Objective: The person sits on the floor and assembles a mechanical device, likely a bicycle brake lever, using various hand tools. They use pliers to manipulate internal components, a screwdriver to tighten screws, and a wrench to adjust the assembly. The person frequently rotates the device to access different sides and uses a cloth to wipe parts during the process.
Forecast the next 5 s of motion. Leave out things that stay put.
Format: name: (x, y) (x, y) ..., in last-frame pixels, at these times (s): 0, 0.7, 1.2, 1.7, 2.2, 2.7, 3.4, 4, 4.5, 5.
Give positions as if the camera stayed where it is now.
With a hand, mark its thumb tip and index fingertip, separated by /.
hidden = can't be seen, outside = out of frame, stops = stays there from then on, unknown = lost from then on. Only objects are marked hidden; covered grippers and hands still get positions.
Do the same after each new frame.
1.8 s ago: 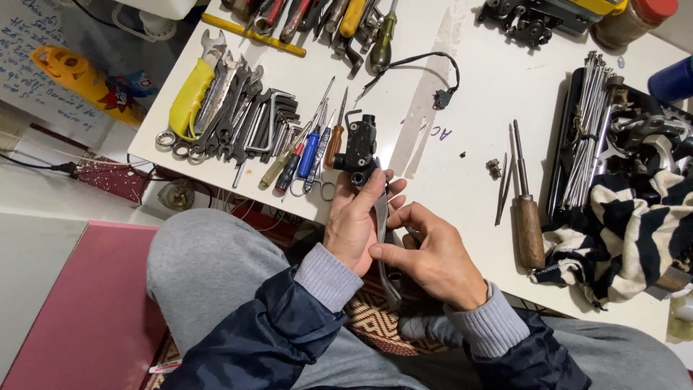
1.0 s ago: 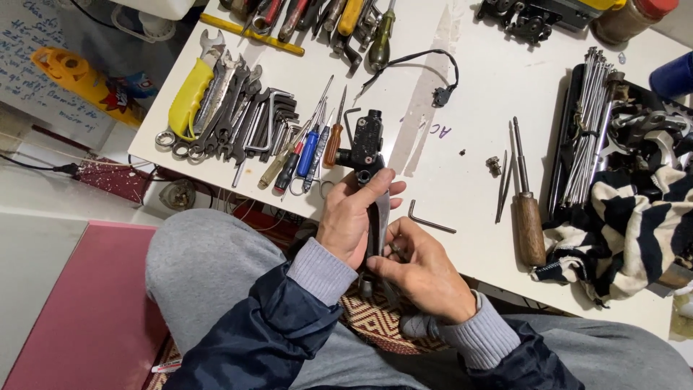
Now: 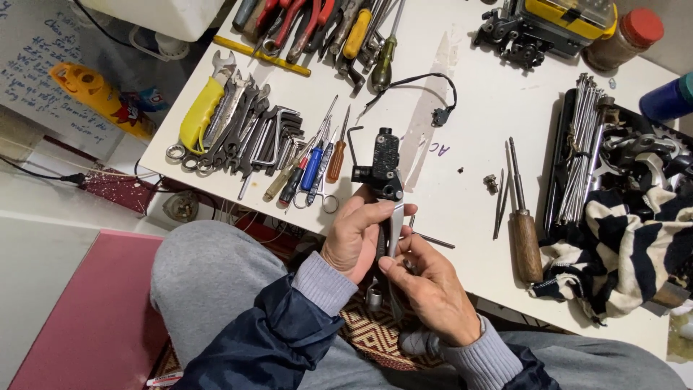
black brake master cylinder with silver lever: (387, 179) (381, 187) (379, 192) (394, 199) (400, 204) (415, 216) (409, 211) (404, 206) (413, 213) (405, 205)
small dark open-end wrench: (408, 265) (409, 271) (441, 254) (438, 229) (442, 220) (440, 220) (436, 246) (440, 235) (440, 237) (421, 247)
metal socket wrench: (376, 284) (369, 297) (364, 302) (370, 309) (362, 317) hidden hidden hidden hidden hidden
left hand: (381, 205)/(400, 192) (356, 174)/(393, 191) (358, 176)/(388, 193) (379, 180)/(398, 200) (391, 183)/(403, 209) (416, 196)/(417, 227) (407, 193)/(413, 225) (399, 189)/(406, 215) (414, 197)/(412, 230) (393, 194)/(403, 222)
right hand: (386, 266)/(386, 259) (383, 273)/(383, 259) (431, 239)/(415, 235) (421, 234)/(425, 218) (427, 226)/(420, 217) (437, 226)/(433, 228) (422, 248)/(428, 241) (428, 232)/(425, 229) (432, 238)/(429, 235) (425, 247)/(420, 245)

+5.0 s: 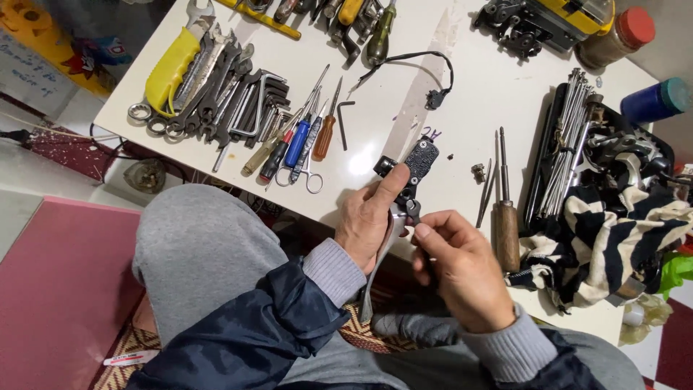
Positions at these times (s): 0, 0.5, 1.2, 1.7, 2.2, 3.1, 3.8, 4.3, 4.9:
small dark open-end wrench: (419, 230) (441, 224) (408, 233) (438, 228) (427, 232) (439, 229) (415, 233) (433, 228) (444, 221)
left hand: (400, 174)/(402, 204) (420, 178)/(413, 212) (403, 174)/(399, 206) (412, 182)/(415, 208) (411, 181)/(414, 207) (421, 180)/(412, 213) (403, 178)/(401, 212) (403, 177)/(410, 201) (419, 183)/(413, 207)
right hand: (423, 230)/(417, 228) (438, 227)/(435, 223) (414, 233)/(406, 234) (440, 236)/(431, 229) (430, 234)/(428, 239) (437, 230)/(437, 227) (419, 236)/(413, 232) (440, 237)/(433, 223) (442, 225)/(436, 217)

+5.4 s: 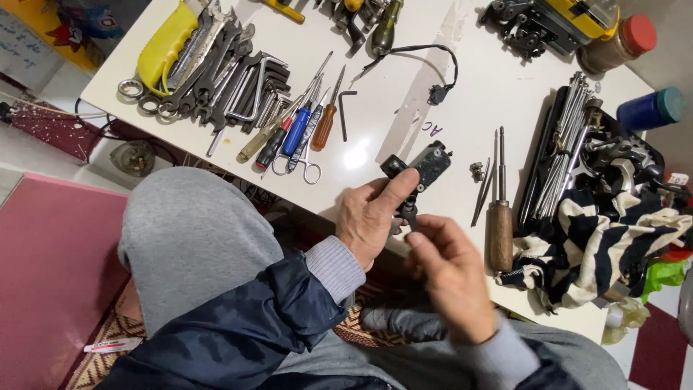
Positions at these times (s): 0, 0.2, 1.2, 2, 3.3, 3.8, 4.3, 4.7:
black brake master cylinder with silver lever: (417, 182) (410, 177) (418, 189) (415, 183) (410, 181) (418, 193) (404, 177) (407, 177)
small dark open-end wrench: (414, 231) (404, 230) (435, 230) (426, 235) (442, 222) (441, 222) (401, 230) (418, 237)
left hand: (408, 178)/(409, 203) (401, 170)/(401, 200) (420, 176)/(409, 209) (409, 177)/(410, 200) (409, 168)/(405, 196) (425, 183)/(412, 211) (395, 169)/(397, 192) (398, 168)/(400, 191)
right hand: (415, 241)/(412, 222) (402, 245)/(413, 214) (431, 230)/(422, 228) (430, 244)/(425, 242) (442, 227)/(439, 215) (444, 225)/(436, 220) (398, 243)/(399, 238) (425, 248)/(413, 245)

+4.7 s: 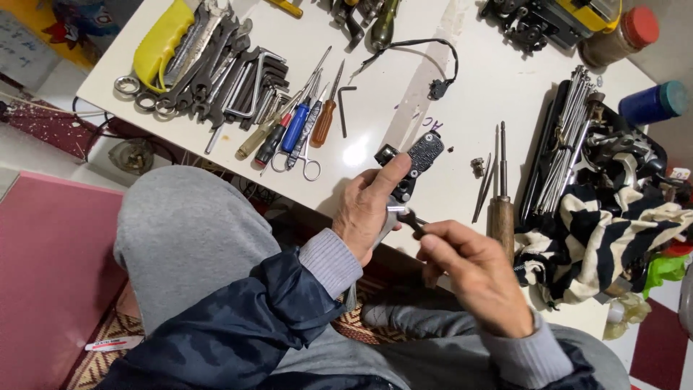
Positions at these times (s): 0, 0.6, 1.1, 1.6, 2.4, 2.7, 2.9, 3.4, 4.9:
black brake master cylinder with silver lever: (410, 171) (424, 187) (414, 179) (413, 172) (430, 201) (423, 184) (418, 176) (416, 176) (423, 182)
small dark open-end wrench: (421, 233) (443, 221) (426, 224) (424, 235) (444, 227) (436, 225) (420, 226) (442, 228) (411, 234)
left hand: (402, 163)/(404, 186) (428, 175)/(410, 197) (415, 167)/(400, 188) (406, 164)/(405, 188) (437, 188)/(416, 207) (427, 174)/(411, 196) (416, 171)/(404, 191) (407, 170)/(405, 190) (414, 176)/(411, 196)
right hand: (429, 244)/(416, 240) (446, 222)/(440, 223) (428, 226)/(424, 228) (426, 243)/(419, 241) (452, 227)/(445, 232) (436, 225)/(430, 230) (425, 228)/(418, 230) (437, 242)/(428, 233) (415, 244)/(399, 251)

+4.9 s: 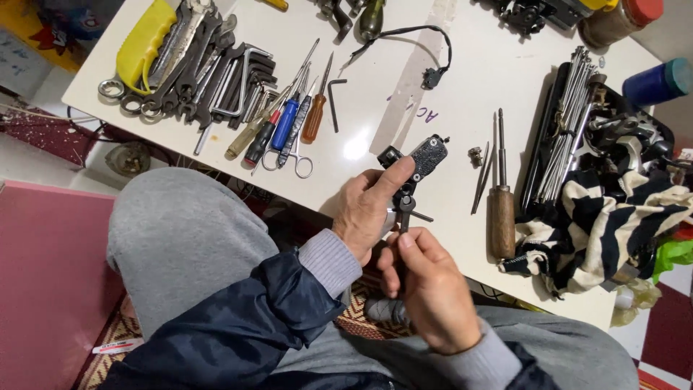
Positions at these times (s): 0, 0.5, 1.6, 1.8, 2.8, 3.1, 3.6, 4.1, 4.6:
black brake master cylinder with silver lever: (414, 174) (415, 181) (408, 173) (406, 176) (428, 205) (427, 203) (418, 180) (416, 182) (422, 192)
small dark open-end wrench: (404, 227) (447, 224) (400, 232) (425, 235) (444, 227) (440, 232) (405, 233) (447, 222) (441, 219)
left hand: (404, 168)/(403, 189) (410, 170)/(404, 192) (399, 166)/(402, 194) (401, 167)/(402, 190) (435, 195)/(414, 218) (432, 192)/(412, 215) (409, 172)/(406, 198) (410, 170)/(409, 194) (419, 180)/(412, 205)
right hand: (409, 237)/(393, 245) (445, 234)/(440, 220) (394, 253)/(390, 236) (416, 254)/(421, 229) (450, 230)/(443, 230) (444, 233)/(436, 238) (412, 239)/(391, 245) (450, 232)/(445, 218) (448, 227)/(443, 215)

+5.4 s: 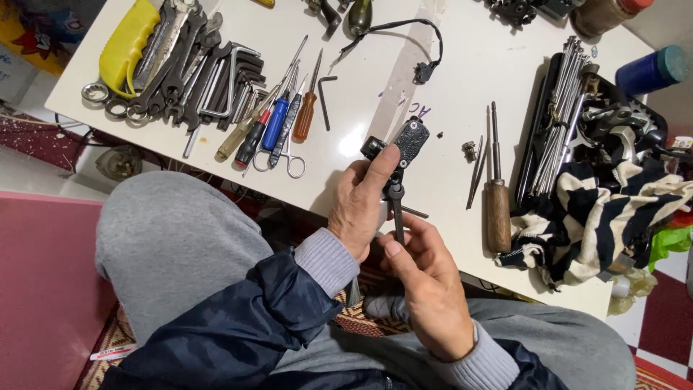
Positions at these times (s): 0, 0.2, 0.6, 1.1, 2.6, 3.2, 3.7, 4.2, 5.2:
black brake master cylinder with silver lever: (398, 164) (399, 162) (406, 167) (417, 181) (406, 179) (412, 185) (404, 172) (407, 176) (421, 195)
small dark open-end wrench: (398, 222) (418, 221) (434, 220) (440, 212) (444, 219) (437, 214) (402, 231) (436, 228) (436, 223)
left hand: (390, 155)/(393, 175) (389, 154)/(393, 170) (399, 157)/(398, 181) (418, 168)/(403, 195) (400, 167)/(404, 192) (410, 173)/(406, 198) (394, 163)/(391, 198) (398, 166)/(402, 196) (423, 180)/(405, 206)
right hand: (392, 247)/(393, 215) (410, 243)/(413, 210) (446, 222)/(428, 221) (447, 209)/(437, 214) (452, 231)/(441, 215) (447, 222)/(437, 209) (405, 243)/(385, 250) (439, 245)/(422, 240) (443, 223)/(445, 243)

